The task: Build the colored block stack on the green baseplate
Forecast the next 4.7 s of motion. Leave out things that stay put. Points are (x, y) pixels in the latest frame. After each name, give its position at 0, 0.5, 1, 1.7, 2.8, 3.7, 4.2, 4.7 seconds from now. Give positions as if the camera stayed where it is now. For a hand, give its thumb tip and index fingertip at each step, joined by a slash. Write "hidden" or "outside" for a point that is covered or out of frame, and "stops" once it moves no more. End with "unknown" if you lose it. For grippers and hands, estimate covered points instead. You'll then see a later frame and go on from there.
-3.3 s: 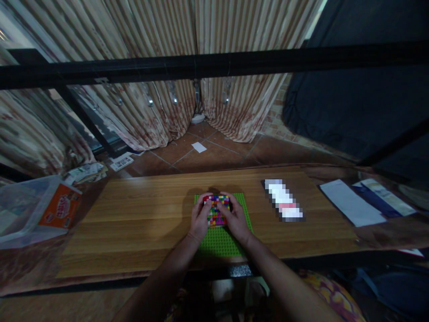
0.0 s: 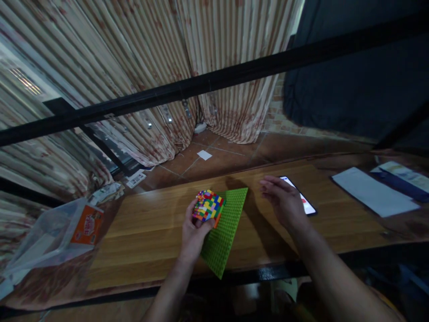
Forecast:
multicolored block stack with green baseplate: (212, 215) (220, 226) stops
left hand: (214, 218)/(199, 200) (221, 236)/(207, 202) (197, 215)/(195, 199) (193, 212)/(200, 201) (213, 217)/(209, 203) stops
right hand: (265, 185)/(264, 179) (242, 201)/(239, 196) (233, 201)/(229, 196) (237, 204)/(230, 195) (230, 205)/(224, 196) (227, 206)/(222, 200) stops

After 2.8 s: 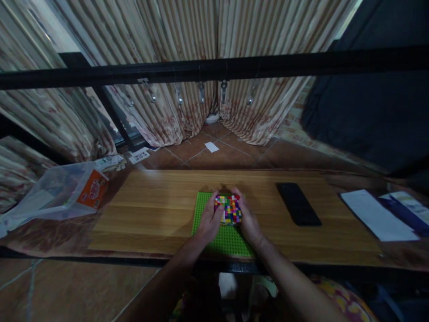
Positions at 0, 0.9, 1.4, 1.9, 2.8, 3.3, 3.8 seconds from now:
left hand: (220, 206)/(218, 193) (221, 206)/(219, 193) (221, 206)/(219, 194) (221, 206)/(219, 194) (221, 208)/(218, 193) (223, 217)/(219, 195) (222, 214)/(221, 194)
right hand: (241, 199)/(234, 189) (237, 199)/(232, 192) (237, 199)/(232, 192) (236, 201)/(233, 191) (230, 209)/(235, 191) (237, 205)/(235, 193) (238, 205)/(235, 193)

